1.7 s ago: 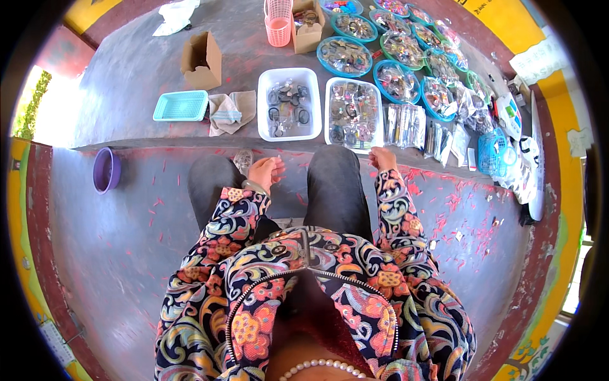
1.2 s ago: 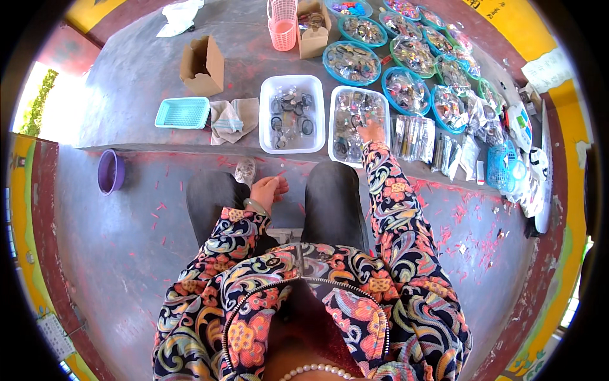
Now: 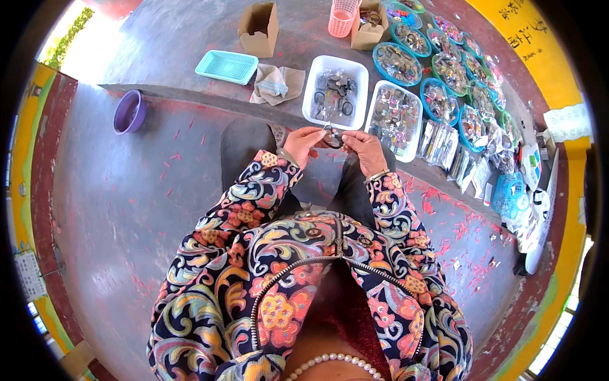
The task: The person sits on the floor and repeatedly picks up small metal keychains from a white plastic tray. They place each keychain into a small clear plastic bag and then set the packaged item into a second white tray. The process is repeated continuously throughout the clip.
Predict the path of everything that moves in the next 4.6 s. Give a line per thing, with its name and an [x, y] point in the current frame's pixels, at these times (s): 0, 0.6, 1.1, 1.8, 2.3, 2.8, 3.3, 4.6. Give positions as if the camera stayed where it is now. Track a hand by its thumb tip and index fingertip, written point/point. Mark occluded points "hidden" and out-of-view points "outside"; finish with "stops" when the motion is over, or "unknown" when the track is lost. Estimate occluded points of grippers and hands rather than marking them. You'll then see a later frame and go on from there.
left hand: [321, 132]/[326, 133] [327, 137]/[329, 138] [328, 141]/[330, 140] [328, 142]/[329, 141] [328, 144]/[329, 142] [326, 143]/[328, 142] [328, 146]/[332, 145] [327, 148]/[326, 144]

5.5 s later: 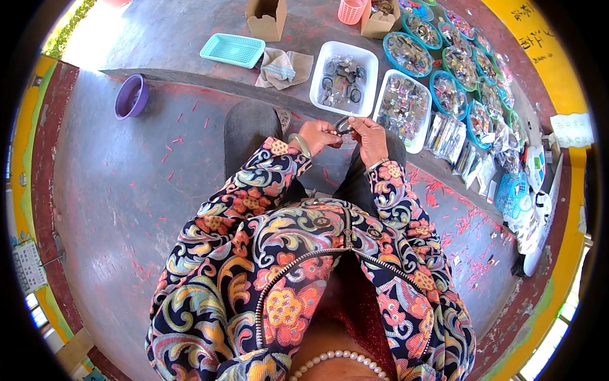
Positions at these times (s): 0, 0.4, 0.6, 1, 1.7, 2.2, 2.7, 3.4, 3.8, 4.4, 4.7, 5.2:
bagged keychain with black loop: [344, 126] [343, 127] [343, 127] [345, 131] [347, 134] [334, 111] [327, 113] [339, 104] stops
left hand: [339, 138]/[336, 138] [339, 139]/[337, 138] [339, 139]/[339, 138] [340, 139]/[341, 139] [340, 133]/[340, 136] [325, 116]/[328, 120] [328, 123]/[333, 128] [341, 139]/[344, 145] [341, 138]/[343, 143] [337, 138]/[339, 145] stops
right hand: [353, 120]/[351, 121] [353, 121]/[350, 124] [353, 121]/[351, 124] [355, 118]/[351, 122] [353, 118]/[350, 124] [335, 136]/[334, 141] [354, 121]/[351, 123] [373, 102]/[372, 102] [398, 102]/[395, 103] [417, 143]/[416, 142] [407, 140]/[405, 146] [412, 138]/[412, 146]

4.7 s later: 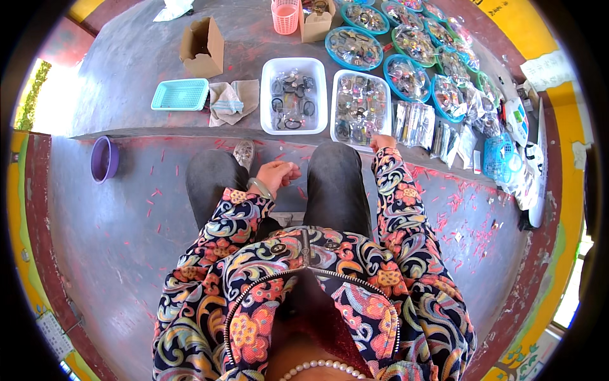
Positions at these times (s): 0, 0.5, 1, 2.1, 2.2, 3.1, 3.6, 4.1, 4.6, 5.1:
bagged pink keychain: hidden [372, 138] [298, 123] [290, 152] stops
left hand: [289, 163]/[293, 169] [288, 164]/[292, 169] [272, 143]/[280, 145] [283, 152]/[287, 149] [282, 152]/[286, 149] [283, 153]/[283, 151] [283, 152]/[286, 152] [281, 151]/[283, 150] stops
right hand: [369, 135]/[369, 141] [373, 132]/[373, 141] [312, 129]/[312, 128] [293, 140]/[290, 140] [293, 141]/[289, 141] [291, 149]/[290, 146] stops

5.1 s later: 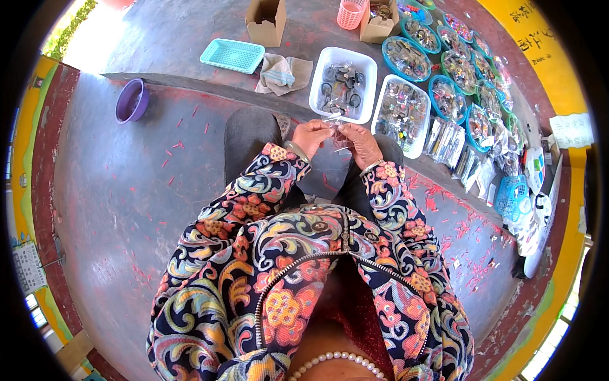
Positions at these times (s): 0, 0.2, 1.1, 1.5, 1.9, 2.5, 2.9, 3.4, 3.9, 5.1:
left hand: [329, 130]/[330, 128] [332, 131]/[332, 130] [331, 131]/[331, 130] [335, 135]/[335, 132] [335, 132]/[335, 132] [339, 136]/[339, 137] [331, 132]/[325, 132] [330, 123]/[329, 124] [337, 136]/[339, 135] [335, 132]/[335, 133]

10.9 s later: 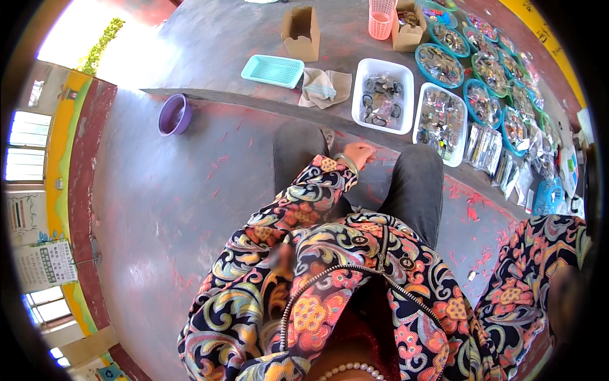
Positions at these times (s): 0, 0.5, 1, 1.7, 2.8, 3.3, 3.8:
bagged keychain with dark strap: [423, 137] [423, 137] [423, 137] [423, 137] [415, 123] [386, 129] [396, 141]
left hand: [369, 149]/[373, 152] [366, 151]/[370, 153] [359, 146]/[364, 148] [374, 119]/[378, 121] [381, 112]/[383, 111] [383, 126]/[386, 125] [391, 137]/[395, 138]

